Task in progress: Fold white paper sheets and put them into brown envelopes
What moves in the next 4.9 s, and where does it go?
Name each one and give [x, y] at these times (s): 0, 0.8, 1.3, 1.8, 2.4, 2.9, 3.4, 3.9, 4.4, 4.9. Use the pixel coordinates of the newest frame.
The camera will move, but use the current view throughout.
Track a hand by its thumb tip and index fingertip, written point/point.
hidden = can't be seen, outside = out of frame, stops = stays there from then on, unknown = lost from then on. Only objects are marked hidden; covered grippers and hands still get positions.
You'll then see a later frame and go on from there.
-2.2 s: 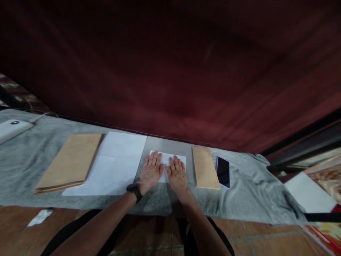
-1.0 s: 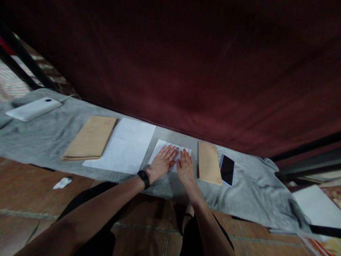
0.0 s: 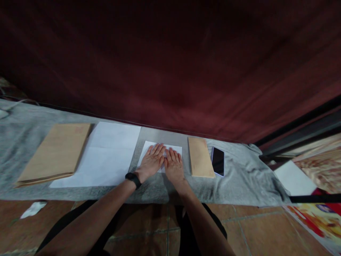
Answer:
folded white paper sheet: [161, 157] [162, 158] [164, 156] [172, 147] [174, 145] [163, 150] [162, 157] stops
left hand: [162, 157]/[166, 148] [156, 155]/[156, 145] [156, 150]/[154, 141] [148, 145]/[146, 140] [159, 150]/[162, 154] [150, 160]/[145, 158] [136, 157]/[133, 152] [163, 167]/[162, 156] [165, 161]/[165, 151] [160, 160]/[165, 151]
right hand: [166, 160]/[166, 151] [179, 157]/[183, 151] [179, 155]/[178, 155] [182, 152]/[179, 149] [184, 150]/[183, 146] [183, 154]/[182, 147] [184, 159]/[184, 151] [183, 159]/[182, 150] [182, 159]/[182, 152] [163, 160]/[163, 151]

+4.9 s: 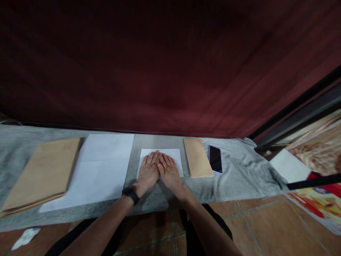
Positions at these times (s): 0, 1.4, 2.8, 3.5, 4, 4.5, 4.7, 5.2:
left hand: [157, 166]/[161, 156] [151, 162]/[146, 151] [159, 171]/[159, 159] [154, 175]/[152, 163] [158, 180]/[163, 170] [156, 181]/[166, 174] [157, 182]/[165, 175] [157, 165]/[159, 156]
right hand: [160, 165]/[159, 156] [168, 161]/[172, 152] [167, 175]/[170, 163] [172, 176]/[174, 164] [172, 175]/[173, 163] [165, 168]/[162, 163] [162, 167]/[159, 161] [161, 161]/[161, 153]

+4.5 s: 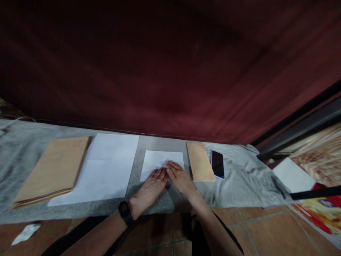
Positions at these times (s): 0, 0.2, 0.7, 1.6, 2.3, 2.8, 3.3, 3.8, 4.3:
folded white paper sheet: [163, 166] [163, 166] [163, 165] [162, 166] [179, 150] [164, 161] [162, 168] stops
left hand: [159, 182]/[169, 176] [160, 183]/[168, 177] [160, 166]/[163, 158] unknown
right hand: [169, 170]/[166, 165] [165, 169]/[162, 162] [164, 163]/[164, 155] [171, 163]/[175, 154] [183, 155]/[179, 149] [184, 158]/[183, 154] [184, 166]/[183, 158] [165, 169]/[164, 160] [167, 167]/[167, 158]

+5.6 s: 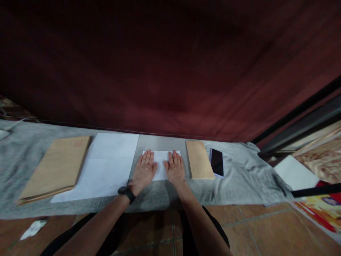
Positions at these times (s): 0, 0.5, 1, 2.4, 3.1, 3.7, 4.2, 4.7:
left hand: [155, 164]/[152, 154] [156, 164]/[150, 154] [165, 172]/[164, 160] [160, 171]/[160, 160] [162, 162]/[163, 153] [156, 162]/[156, 152] [154, 163]/[152, 152] [164, 169]/[165, 158]
right hand: [166, 162]/[170, 153] [168, 164]/[174, 154] [169, 165]/[174, 155] [171, 173]/[174, 162] [167, 163]/[165, 155] [168, 161]/[173, 152] [172, 163]/[178, 154] [173, 165]/[179, 155]

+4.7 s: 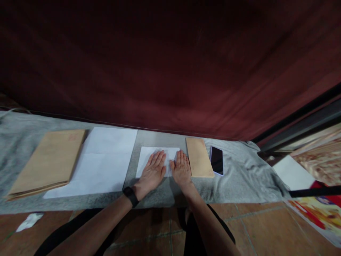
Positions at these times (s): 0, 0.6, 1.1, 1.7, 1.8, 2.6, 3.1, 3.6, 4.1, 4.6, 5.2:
folded white paper sheet: [159, 161] [159, 161] [160, 159] [157, 143] [158, 147] [160, 160] stops
left hand: [163, 166]/[164, 154] [167, 172]/[162, 157] [169, 172]/[167, 157] [152, 151]/[159, 150] [155, 154]/[160, 156] [165, 163]/[163, 153] [165, 164]/[163, 154] [161, 159]/[163, 150] [161, 160]/[163, 150] [159, 160]/[156, 149] [156, 162]/[151, 149]
right hand: [172, 162]/[179, 152] [179, 162]/[182, 156] [179, 156]/[177, 158] [176, 156]/[174, 155] [175, 157]/[175, 157] [175, 169]/[176, 169] [173, 165]/[171, 157] [166, 158]/[164, 151] [165, 159]/[166, 150] [168, 160]/[172, 150] [169, 162]/[176, 152]

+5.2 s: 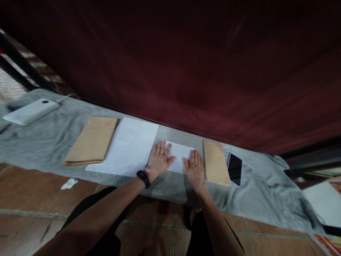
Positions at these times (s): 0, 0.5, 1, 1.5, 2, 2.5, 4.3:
folded white paper sheet: [176, 158] [177, 157] [177, 156] [175, 138] [179, 153] [178, 156] [178, 160]
left hand: [173, 158]/[170, 145] [166, 153]/[164, 144] unknown
right hand: [185, 161]/[193, 152] [186, 161]/[194, 152] [186, 161]/[194, 152] [190, 157]/[196, 149] [194, 160]/[198, 149] [188, 170]/[184, 165] [191, 170]/[189, 174]

